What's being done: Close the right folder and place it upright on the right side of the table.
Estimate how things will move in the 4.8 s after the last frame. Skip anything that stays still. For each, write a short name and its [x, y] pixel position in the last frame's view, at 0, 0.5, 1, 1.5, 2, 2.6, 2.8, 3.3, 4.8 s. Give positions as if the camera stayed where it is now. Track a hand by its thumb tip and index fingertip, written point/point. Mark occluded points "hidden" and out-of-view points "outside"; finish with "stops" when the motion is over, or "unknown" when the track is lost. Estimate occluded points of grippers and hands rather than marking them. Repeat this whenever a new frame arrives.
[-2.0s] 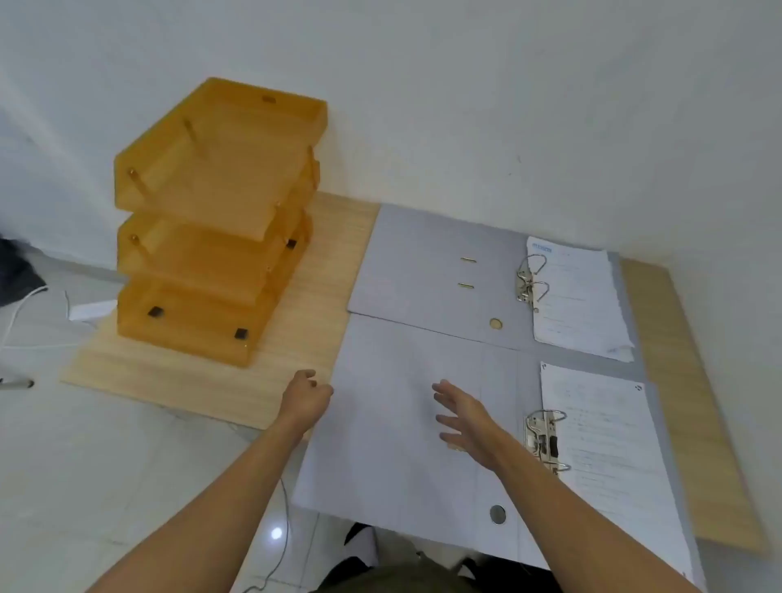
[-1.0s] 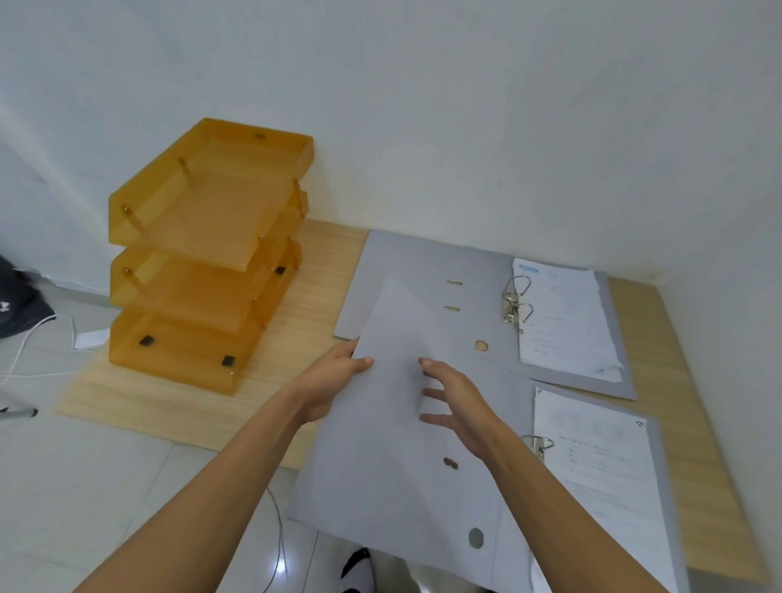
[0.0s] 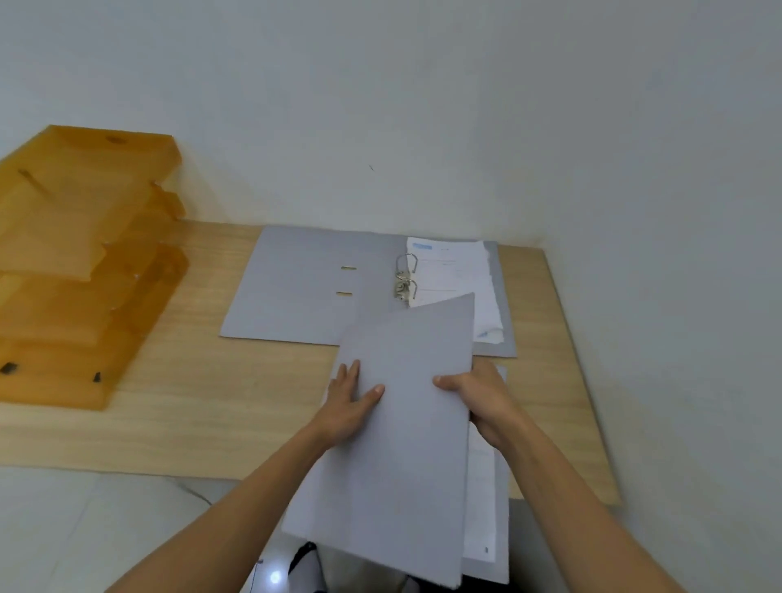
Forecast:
grey lever arch folder: [406, 443] [430, 448] [426, 447] [444, 442] [531, 369] [599, 299] [604, 288] [599, 279] [596, 242]
left hand: [382, 384]/[354, 359] [400, 421]/[366, 405] [398, 430]/[370, 429] [417, 377]/[436, 396] [539, 391]/[564, 356] [582, 369]/[579, 292] [589, 347]/[582, 280] [606, 338]/[581, 277] [576, 289]/[565, 252]
right hand: [436, 384]/[433, 364] [509, 445]/[517, 420] [461, 465]/[487, 430] [466, 394]/[474, 389] [589, 336]/[587, 319] [583, 345]/[612, 301] [605, 340]/[619, 305] [624, 325]/[632, 334] [600, 304]/[603, 277]

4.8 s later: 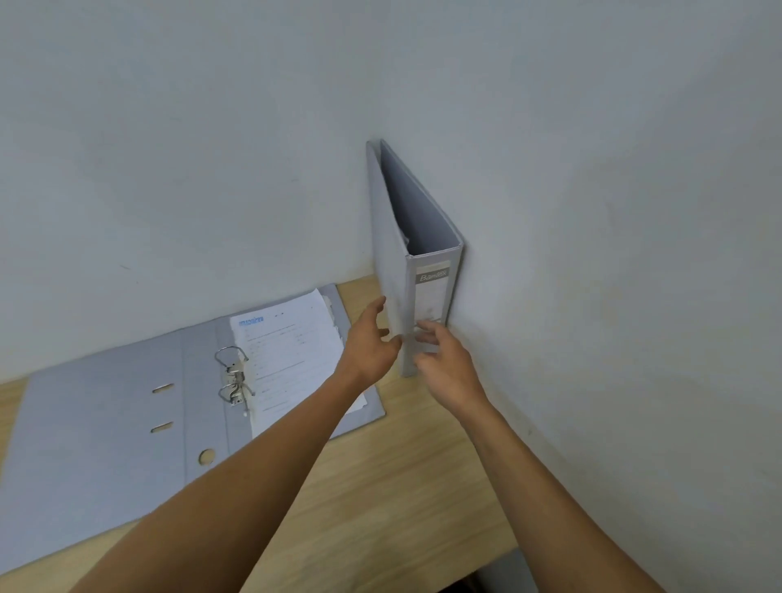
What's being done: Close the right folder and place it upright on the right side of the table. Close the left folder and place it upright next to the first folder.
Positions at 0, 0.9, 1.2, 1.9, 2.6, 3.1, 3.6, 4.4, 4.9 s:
grey lever arch folder: [413, 267] [424, 252] stops
grey lever arch folder: [189, 410] [189, 410] [192, 407] [120, 424] [189, 394] [261, 401] [256, 404] [249, 388] [245, 345]
left hand: [401, 336]/[380, 296] [41, 542]/[54, 538] outside outside [122, 464]/[120, 438] [197, 459]/[165, 438] [197, 458]/[167, 436] [183, 406]/[212, 396] [209, 445]/[191, 382]
right hand: [419, 356]/[417, 319] [153, 472]/[159, 443] [112, 476]/[138, 463] outside/[17, 448] [149, 427]/[138, 403] [305, 432]/[321, 382] [258, 438]/[272, 396] [188, 385]/[229, 365] [154, 411]/[197, 349]

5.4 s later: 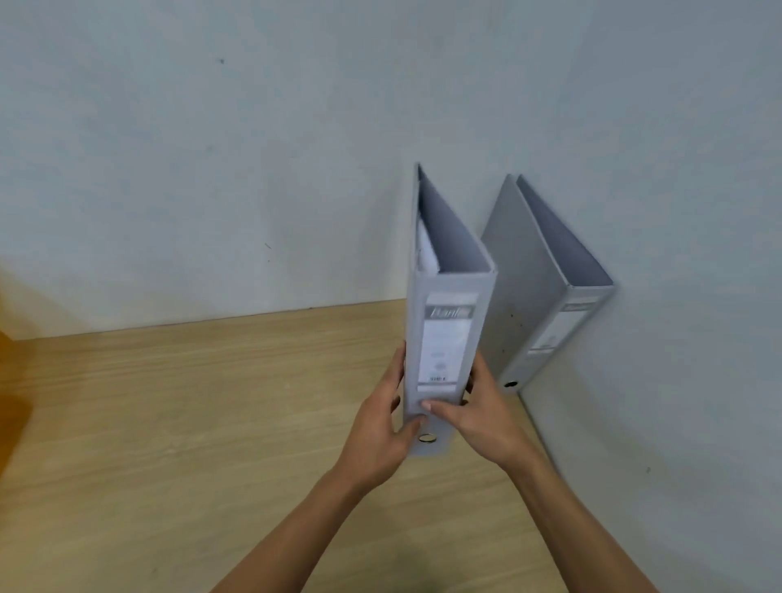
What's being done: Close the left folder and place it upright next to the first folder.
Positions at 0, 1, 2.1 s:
grey lever arch folder: [445, 312] [495, 317] [494, 286]
left hand: [421, 412]/[402, 342] [501, 407]/[463, 353] [495, 375]/[474, 333]
right hand: [424, 407]/[442, 348] [510, 394]/[516, 367] [522, 350]/[530, 354]

